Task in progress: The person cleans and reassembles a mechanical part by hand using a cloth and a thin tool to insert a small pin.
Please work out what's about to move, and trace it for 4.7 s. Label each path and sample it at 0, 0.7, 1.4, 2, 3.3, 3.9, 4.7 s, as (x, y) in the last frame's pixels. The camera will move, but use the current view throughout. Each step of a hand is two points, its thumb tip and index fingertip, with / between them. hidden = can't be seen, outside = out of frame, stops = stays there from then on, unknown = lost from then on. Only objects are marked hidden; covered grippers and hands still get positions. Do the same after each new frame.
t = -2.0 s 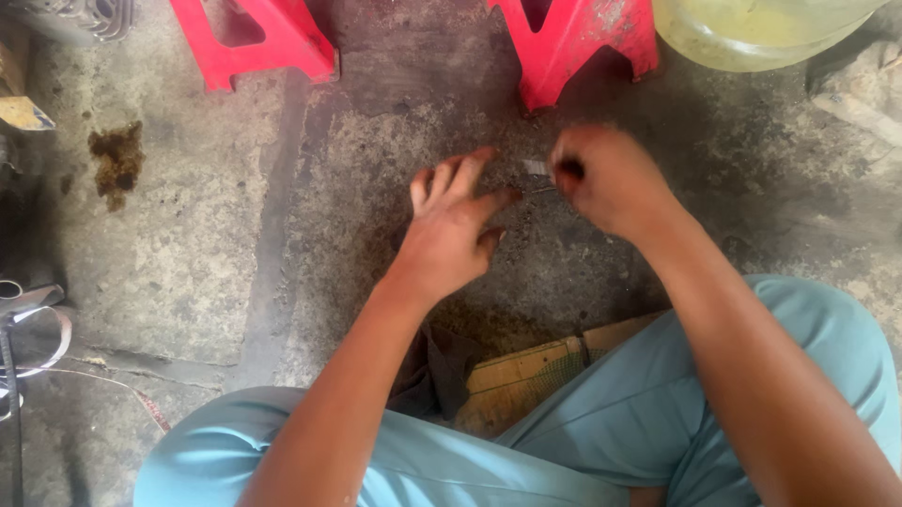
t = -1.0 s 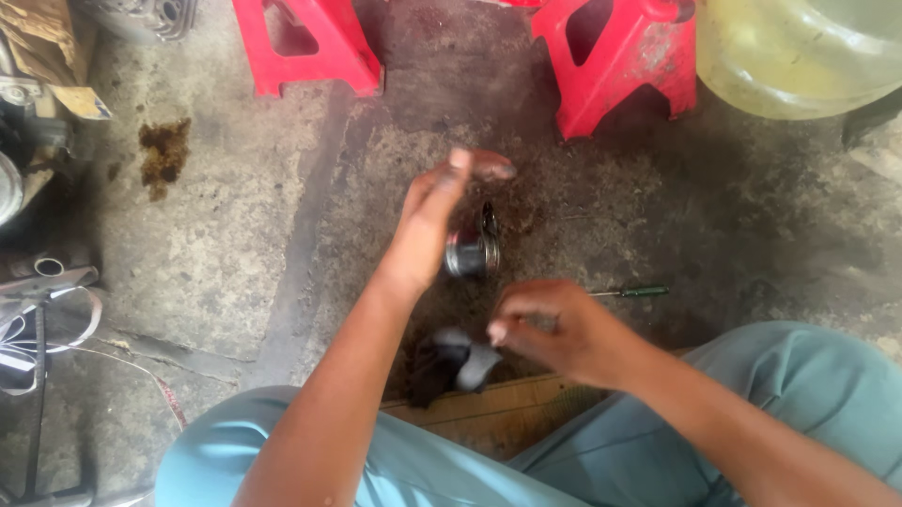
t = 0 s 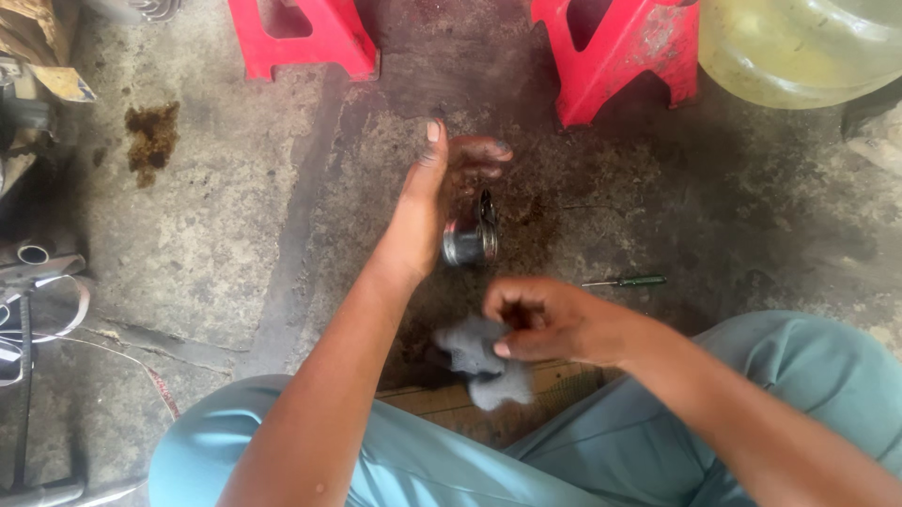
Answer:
dark grey cloth: (476, 361) (598, 152) (657, 196) (549, 224) (594, 167) (635, 247) (474, 355)
left hand: (427, 126)/(500, 148) (491, 160)/(544, 125) (609, 284)/(629, 180) (506, 187)/(527, 68) (579, 227)/(599, 220) (581, 261)/(606, 268) (481, 279)/(472, 202)
right hand: (500, 355)/(495, 335) (593, 196)/(601, 152) (679, 140)/(666, 133) (544, 205)/(538, 203) (708, 159)/(595, 112) (901, 91)/outside (647, 295)/(649, 273)

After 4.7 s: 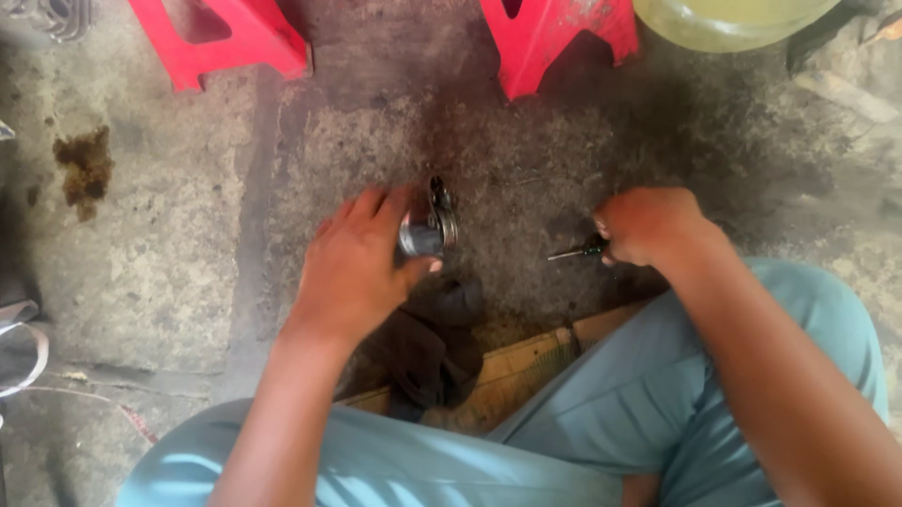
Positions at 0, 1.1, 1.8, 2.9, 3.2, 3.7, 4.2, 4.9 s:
cylindrical metal part with flange: (424, 234) (468, 210) stops
dark grey cloth: (430, 345) (430, 345) (430, 345) (430, 345) (430, 345) (430, 345) (509, 304) (563, 207)
small green-handled screwdriver: (588, 249) (514, 207) (514, 243) (508, 221) (511, 234) (553, 281) (597, 329) (597, 329)
left hand: (432, 267)/(412, 190) (452, 246)/(484, 163) (462, 257)/(484, 159) (468, 262)/(476, 154) (469, 262)/(476, 155) (460, 259)/(475, 154) (460, 254)/(476, 151) (473, 255)/(478, 147)
right hand: (610, 260)/(611, 238) (526, 216)/(508, 197) (524, 247)/(523, 239) (501, 225)/(520, 242) (507, 237)/(529, 250) (473, 325)/(468, 292) (580, 197)/(564, 189) (574, 163)/(571, 163)

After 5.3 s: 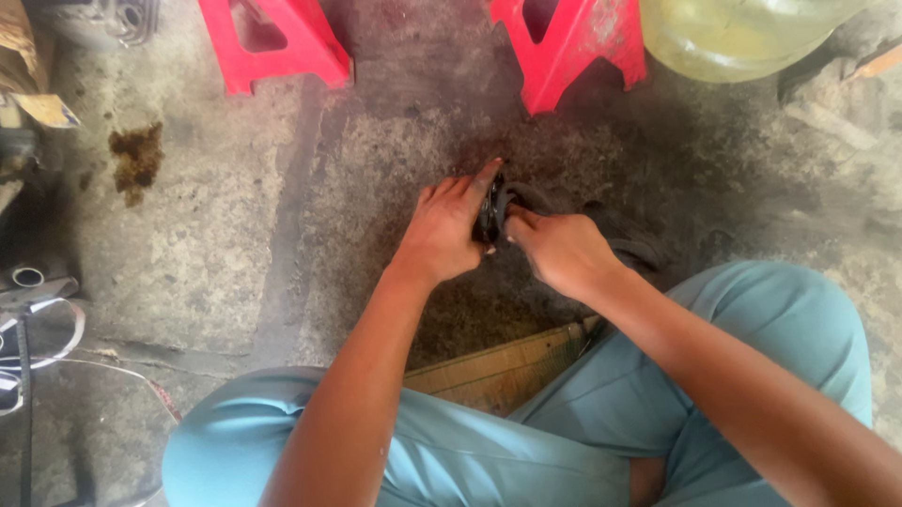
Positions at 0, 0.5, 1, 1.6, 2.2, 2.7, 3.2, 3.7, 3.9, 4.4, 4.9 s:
cylindrical metal part with flange: (489, 214) (482, 224) (487, 220) (487, 217) (490, 215) (493, 214) (502, 157) (516, 155) (518, 150) (528, 201) (486, 182)
dark grey cloth: (543, 214) (523, 219) (514, 230) (529, 212) (559, 224) (618, 192) (582, 233) (603, 221) stops
small green-handled screwdriver: (593, 334) (593, 334) (593, 334) (593, 334) (593, 334) (593, 334) (593, 334) hidden hidden hidden (536, 158)
left hand: (485, 254)/(493, 158) (476, 249)/(488, 161) (480, 243)/(494, 156) (483, 248)/(494, 159) (481, 248)/(494, 158) (473, 242)/(504, 160) (484, 206)/(479, 123) (506, 191)/(516, 151) (491, 185)/(513, 152) (521, 233)/(516, 233) (508, 206)/(481, 169)
right hand: (526, 242)/(518, 233) (518, 252)/(509, 239) (536, 217)/(521, 229) (522, 254)/(513, 242) (594, 179)/(578, 175) (703, 109)/(684, 124) (570, 211)/(593, 206) (596, 316)/(611, 286) (596, 315)/(591, 305) (566, 324)/(554, 322) (557, 176)/(531, 184)

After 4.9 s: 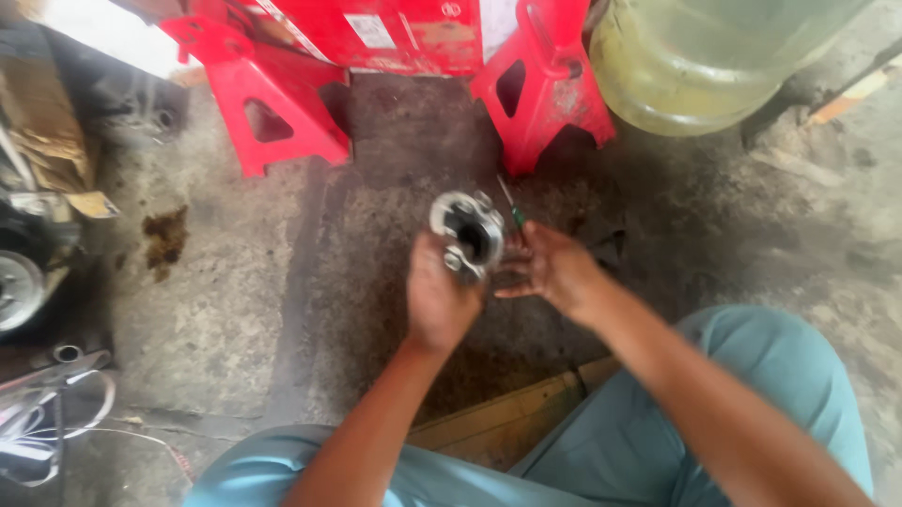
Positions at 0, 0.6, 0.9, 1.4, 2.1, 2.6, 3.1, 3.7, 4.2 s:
cylindrical metal part with flange: (465, 237) (462, 265) (472, 291) (460, 286) (465, 289) (467, 289) stops
small green-handled screwdriver: (513, 208) (483, 218) (485, 221) (489, 281) (478, 295) (485, 285) (482, 280) (474, 300) (477, 297)
left hand: (489, 256)/(458, 226) (444, 241)/(436, 220) (470, 253)/(465, 259) (440, 232)/(441, 259) (447, 238)/(450, 264) (451, 244)/(448, 263) (452, 247)/(450, 267) (453, 246)/(450, 256) (452, 247)/(440, 237)
right hand: (537, 222)/(515, 231) (494, 235)/(474, 243) (499, 238)/(489, 242) (492, 279)/(507, 280) (494, 303)/(488, 296) (491, 296)/(499, 292) (492, 291)/(492, 282) (486, 313)/(477, 300) (485, 310)/(482, 300)

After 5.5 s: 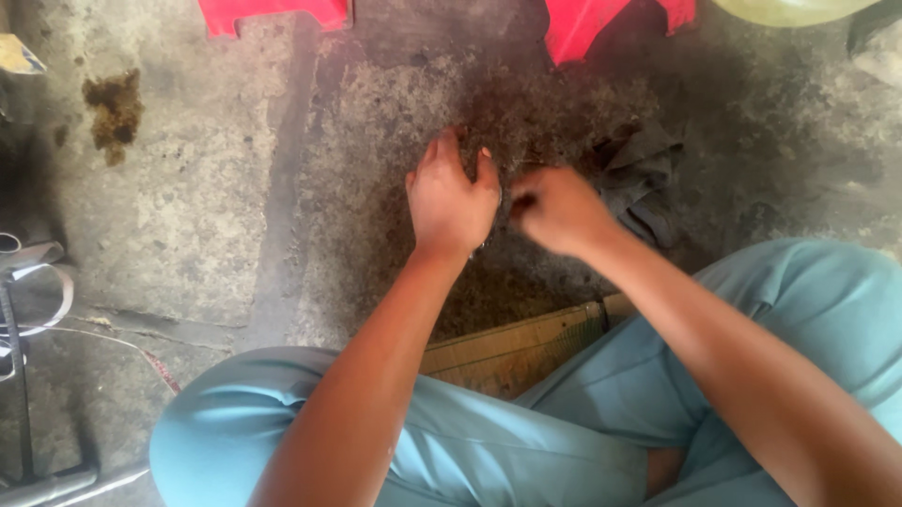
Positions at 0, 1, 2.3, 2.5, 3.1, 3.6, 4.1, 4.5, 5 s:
left hand: (482, 154)/(458, 130) (480, 146)/(457, 126) (488, 143)/(457, 118) (489, 143)/(455, 121) (492, 145)/(476, 162) (477, 138)/(480, 162) (481, 139)/(478, 152) (482, 137)/(482, 158) (483, 143)/(480, 165)
right hand: (516, 218)/(517, 207) (520, 214)/(522, 209) (507, 219)/(502, 204) (511, 209)/(507, 198) (507, 216)/(495, 202) (505, 218)/(494, 207) (511, 207)/(503, 197) (508, 219)/(501, 203) (515, 217)/(510, 205)

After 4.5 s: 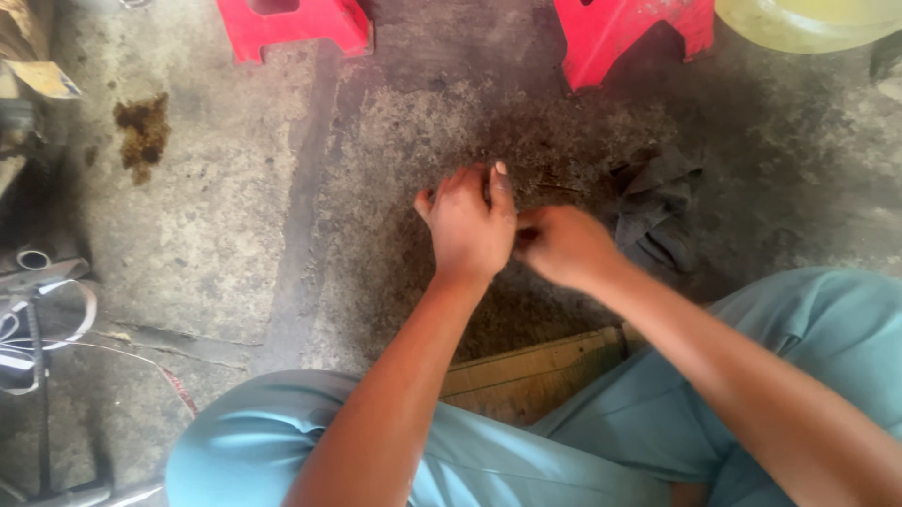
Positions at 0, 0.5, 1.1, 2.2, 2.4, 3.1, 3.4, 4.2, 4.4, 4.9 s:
small green-handled screwdriver: hidden hidden (568, 215) (539, 218) (539, 222) (525, 239) (534, 236) (540, 222) stops
left hand: (497, 167)/(495, 186) (497, 172)/(493, 193) (488, 164)/(486, 166) (497, 166)/(492, 188) (497, 166)/(489, 174) (505, 167)/(492, 189) (508, 161)/(451, 127) (505, 163)/(463, 136) stops
right hand: (521, 246)/(513, 229) (528, 244)/(523, 232) (554, 221)/(563, 217) (529, 241)/(533, 237) (530, 243)/(530, 237) (533, 240)/(522, 236) (529, 244)/(519, 245) (535, 243)/(530, 242) stops

